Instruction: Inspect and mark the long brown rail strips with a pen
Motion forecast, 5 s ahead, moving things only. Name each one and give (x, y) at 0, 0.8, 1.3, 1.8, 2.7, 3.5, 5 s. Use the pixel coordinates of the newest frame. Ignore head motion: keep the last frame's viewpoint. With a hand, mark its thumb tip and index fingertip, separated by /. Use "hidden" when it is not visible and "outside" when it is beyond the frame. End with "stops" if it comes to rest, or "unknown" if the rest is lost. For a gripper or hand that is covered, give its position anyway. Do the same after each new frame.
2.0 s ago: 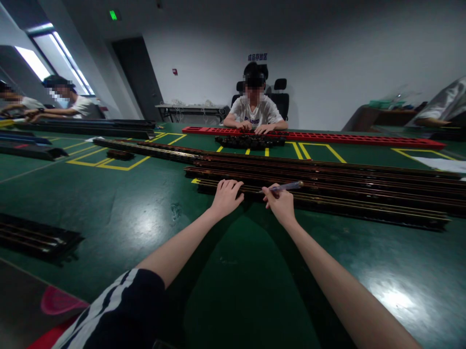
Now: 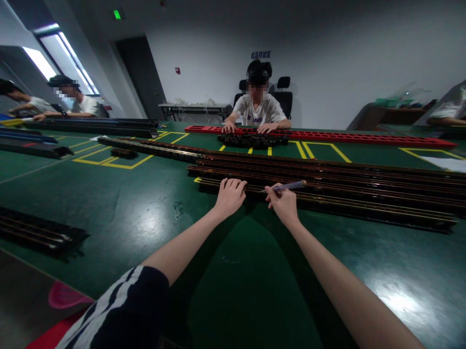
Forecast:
long dark brown rail strip: (320, 202) (311, 201) stops

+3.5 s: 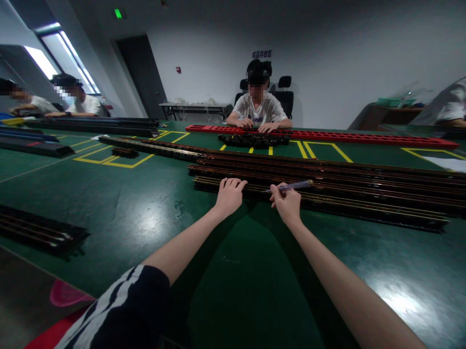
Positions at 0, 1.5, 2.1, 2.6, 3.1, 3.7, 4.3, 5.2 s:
long dark brown rail strip: (312, 201) (309, 201) (308, 200) (308, 200) (306, 200) (301, 199) stops
left hand: (238, 191)/(247, 183) (236, 191)/(246, 183) (244, 191)/(249, 182) (247, 191)/(248, 184) (245, 191)/(247, 183) (242, 189)/(247, 183) stops

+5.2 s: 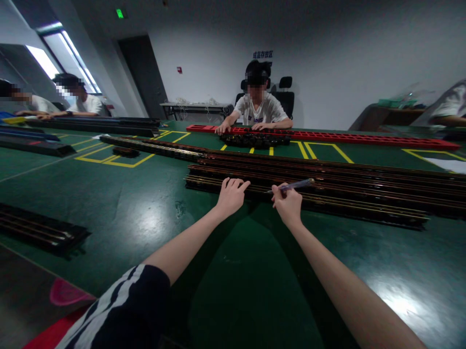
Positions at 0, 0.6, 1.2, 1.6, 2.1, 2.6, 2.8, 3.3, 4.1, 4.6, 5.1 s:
long dark brown rail strip: (299, 199) (298, 199) (297, 199) (296, 199) (292, 198) (291, 197) (291, 198) (287, 197) stops

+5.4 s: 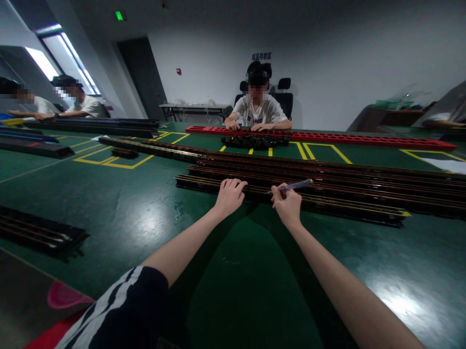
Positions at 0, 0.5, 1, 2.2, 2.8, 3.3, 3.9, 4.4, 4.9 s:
long dark brown rail strip: (282, 197) (282, 197) (282, 197) (280, 197) (276, 196) (276, 196) (276, 196) (271, 195) (269, 194)

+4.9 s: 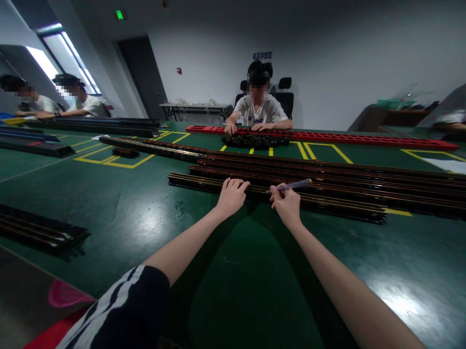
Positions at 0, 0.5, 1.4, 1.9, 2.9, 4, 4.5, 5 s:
long dark brown rail strip: (270, 194) (270, 194) (270, 194) (270, 194) (270, 194) (262, 193) stops

